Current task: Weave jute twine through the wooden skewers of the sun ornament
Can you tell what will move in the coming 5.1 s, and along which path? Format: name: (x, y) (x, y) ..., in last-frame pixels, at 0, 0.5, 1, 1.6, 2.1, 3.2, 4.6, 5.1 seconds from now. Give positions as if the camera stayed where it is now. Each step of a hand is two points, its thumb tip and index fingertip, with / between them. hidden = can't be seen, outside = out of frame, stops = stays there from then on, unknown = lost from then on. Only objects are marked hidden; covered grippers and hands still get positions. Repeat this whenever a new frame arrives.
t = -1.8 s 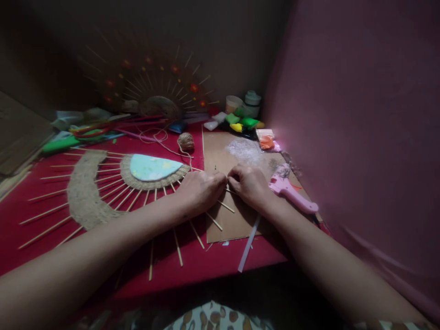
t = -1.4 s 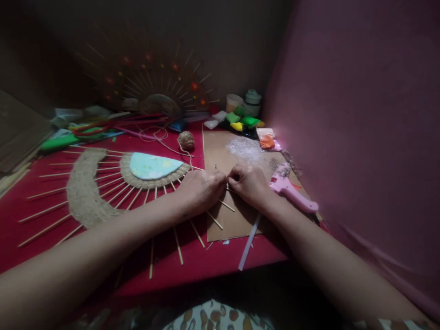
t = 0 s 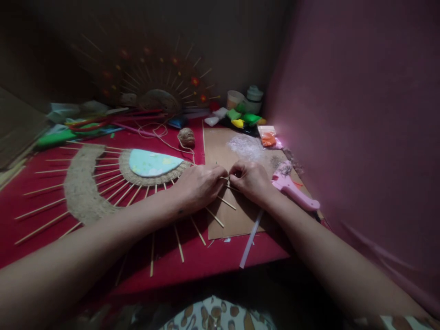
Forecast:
woven skewer sun ornament with pale blue center: (140, 192) (139, 193) (139, 193) (140, 193) (139, 193) (132, 181) (150, 194) (149, 193)
ball of jute twine: (186, 138) (186, 138) (186, 138) (186, 138) (186, 138) (186, 138) (188, 153) (186, 153)
left hand: (222, 180)/(221, 180) (218, 177)/(218, 179) (218, 177)/(217, 180) (218, 178)/(216, 182) (216, 179)/(217, 179) (206, 170)/(206, 175) (249, 214)/(248, 212) (224, 202)/(219, 208)
right hand: (232, 175)/(228, 176) (232, 173)/(229, 176) (232, 173)/(229, 177) (234, 175)/(230, 178) (233, 176)/(229, 178) (236, 175)/(231, 175) (228, 179)/(232, 183) (228, 179)/(232, 184)

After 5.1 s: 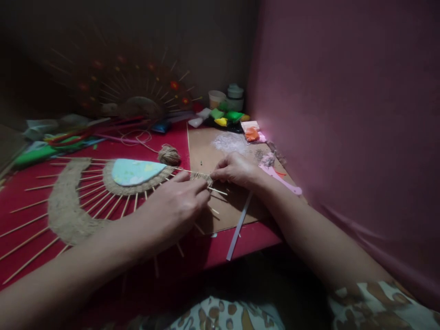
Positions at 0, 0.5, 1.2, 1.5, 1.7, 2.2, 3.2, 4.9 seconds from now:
woven skewer sun ornament with pale blue center: (131, 199) (124, 194) stops
left hand: (205, 199)/(203, 206) (190, 200)/(183, 208) (189, 200)/(183, 207) (189, 200)/(184, 208) (189, 200)/(184, 208) (190, 200)/(186, 207) (193, 205)/(190, 212) (189, 202)/(188, 209)
right hand: (213, 177)/(217, 181) (212, 178)/(218, 182) (212, 165)/(215, 178) (211, 166)/(216, 179) (210, 174)/(219, 181) (212, 176)/(217, 181) (210, 179)/(216, 182) (214, 178)/(215, 181)

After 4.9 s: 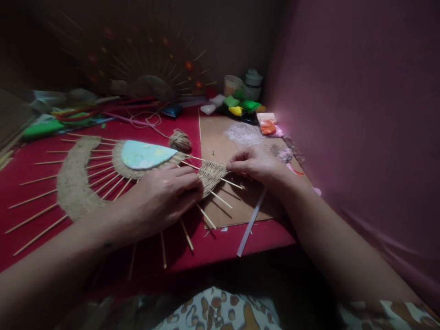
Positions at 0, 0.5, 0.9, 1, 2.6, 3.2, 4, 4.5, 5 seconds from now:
woven skewer sun ornament with pale blue center: (135, 178) (137, 182) (138, 177) (139, 182) (149, 171) (129, 179) (132, 180) (136, 190) (136, 187)
left hand: (202, 192)/(200, 199) (203, 201)/(206, 207) (186, 214)/(203, 214) (191, 218)/(203, 220) unknown
right hand: (227, 170)/(229, 173) (228, 169)/(228, 172) (229, 170)/(228, 172) (229, 171)/(228, 173) (231, 160)/(228, 160) (204, 210)/(203, 217) (204, 220)/(207, 222) (200, 221)/(205, 223) (207, 221)/(210, 223)

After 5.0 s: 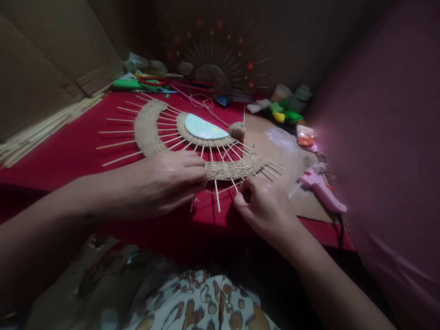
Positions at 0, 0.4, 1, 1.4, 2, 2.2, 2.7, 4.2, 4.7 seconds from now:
woven skewer sun ornament with pale blue center: (195, 148) (198, 150) (194, 152) (191, 150) (193, 154) (194, 155) (193, 154) (188, 154) (191, 157)
ball of jute twine: (237, 131) (237, 131) (237, 131) (237, 131) (216, 108) (211, 105) stops
left hand: (199, 183)/(195, 190) (193, 168)/(185, 173) (183, 159)/(182, 166) (182, 162)/(189, 163) (180, 159)/(182, 167) (179, 160)/(183, 166) (176, 161)/(180, 163) (156, 198)/(158, 200) (148, 213)/(155, 214)
right hand: (241, 194)/(242, 198) (244, 197)/(244, 199) (243, 171)/(239, 177) (224, 142)/(221, 144) (263, 95)/(258, 89) (232, 125)/(221, 123) (200, 164)/(195, 168) (174, 183)/(176, 186) (176, 179)/(175, 185)

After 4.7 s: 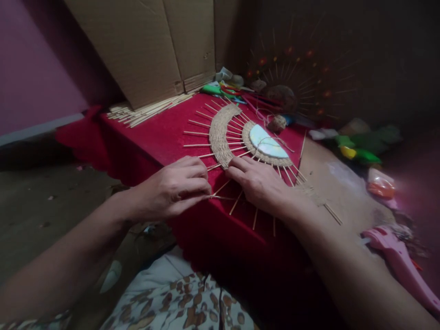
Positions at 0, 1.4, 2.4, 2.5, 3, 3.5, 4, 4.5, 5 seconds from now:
woven skewer sun ornament with pale blue center: (256, 161) (255, 154) (246, 143) (246, 142) (254, 157) (256, 159) (257, 155) stops
left hand: (207, 196)/(210, 199) (223, 159)/(219, 162) (208, 150)/(209, 151) (207, 150)/(208, 151) (192, 154)/(194, 157) (187, 164)/(185, 168) (201, 143)/(198, 149) (181, 157)/(181, 159) (189, 155)/(189, 158)
right hand: (233, 176)/(228, 181) (247, 171)/(238, 175) (228, 162)/(221, 164) (224, 158)/(215, 157) (216, 159)/(216, 162) (217, 158)/(216, 158) (217, 160)/(218, 163) (223, 165)/(221, 169) (225, 167)/(222, 172)

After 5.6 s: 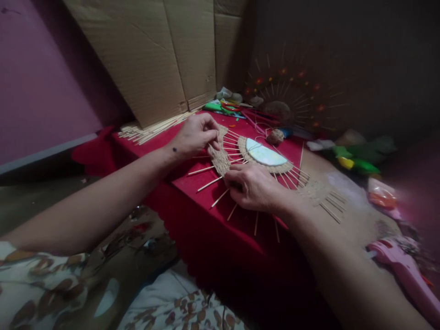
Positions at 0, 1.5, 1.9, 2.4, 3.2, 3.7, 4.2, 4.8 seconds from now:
left hand: (217, 136)/(222, 134) (222, 133)/(222, 130) (220, 133)/(221, 133) (222, 135)/(223, 135) (241, 163)/(245, 165) (245, 178)/(241, 183) (242, 181)/(236, 186) (228, 186)/(225, 189)
right hand: (234, 188)/(231, 191) (248, 191)/(245, 189) (242, 190)/(244, 187) (259, 189)/(257, 179) (263, 186)/(257, 185) (265, 185)/(256, 180) (264, 184)/(253, 180) (243, 180)/(234, 183)

